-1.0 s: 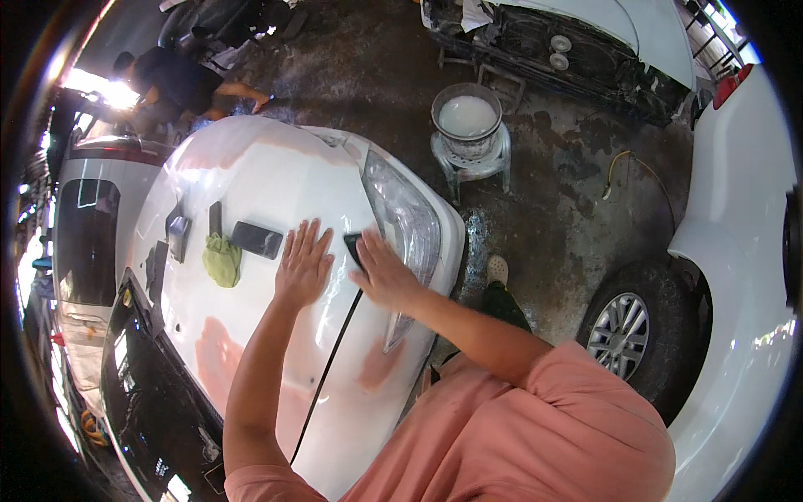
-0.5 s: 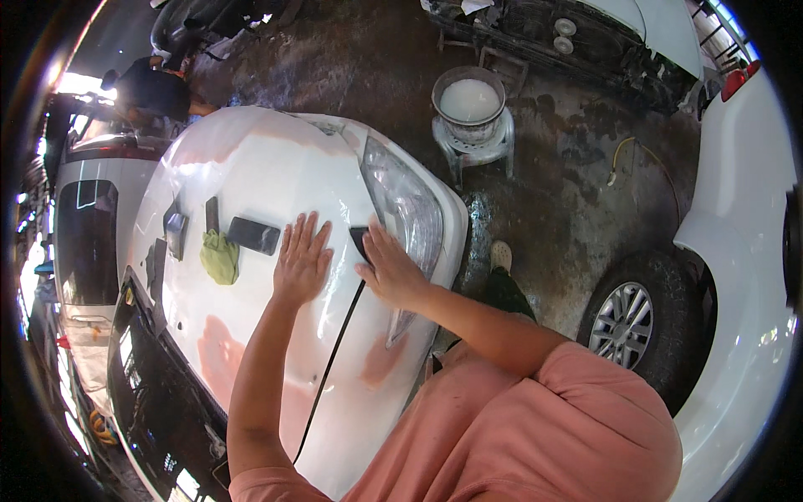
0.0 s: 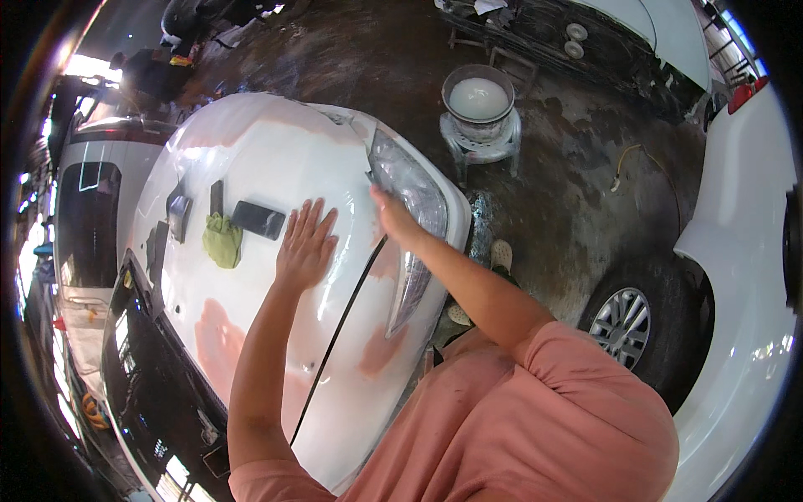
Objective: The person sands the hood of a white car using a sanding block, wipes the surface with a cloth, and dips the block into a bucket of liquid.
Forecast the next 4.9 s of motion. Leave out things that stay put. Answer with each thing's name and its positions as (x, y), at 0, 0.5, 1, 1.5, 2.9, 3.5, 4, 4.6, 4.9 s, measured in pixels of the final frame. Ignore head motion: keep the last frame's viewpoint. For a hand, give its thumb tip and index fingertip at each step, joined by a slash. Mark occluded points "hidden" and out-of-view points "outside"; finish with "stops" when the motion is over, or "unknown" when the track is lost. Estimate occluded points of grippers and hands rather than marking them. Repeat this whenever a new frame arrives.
small black sanding block: (374, 186) (392, 209) (397, 223) (373, 230) (576, 202) (657, 195) (610, 122) (559, 64) (526, 43)
right hand: (368, 196)/(366, 193) (392, 192)/(387, 190) (396, 206)/(389, 206) (348, 243)/(373, 229) (578, 197)/(579, 193) (651, 193)/(653, 194) (605, 112)/(604, 114) (548, 57)/(552, 57) (517, 39)/(521, 38)

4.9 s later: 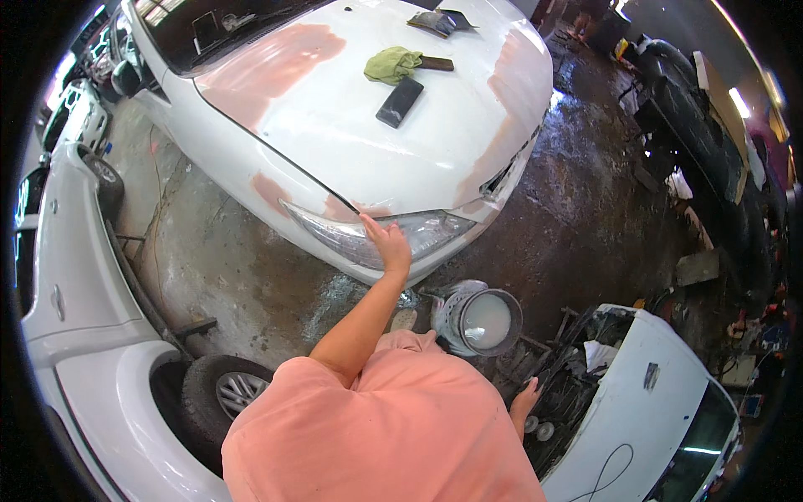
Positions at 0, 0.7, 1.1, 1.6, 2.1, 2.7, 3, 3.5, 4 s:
left hand: (392, 223)/(364, 213) (393, 215)/(385, 210) (390, 210)/(391, 212) (362, 214)/(363, 216) (343, 207)/(335, 196) (356, 218)/(348, 207) (363, 221)/(355, 212) (398, 216)/(390, 209) (372, 221)/(366, 212)
right hand: (536, 376)/(539, 380) (537, 386)/(541, 390) (534, 389)/(538, 393) (535, 387)/(538, 393) (532, 379)/(536, 381) (531, 384)/(536, 385) (532, 383)/(538, 386) (526, 390)/(531, 395) (525, 389)/(530, 394)

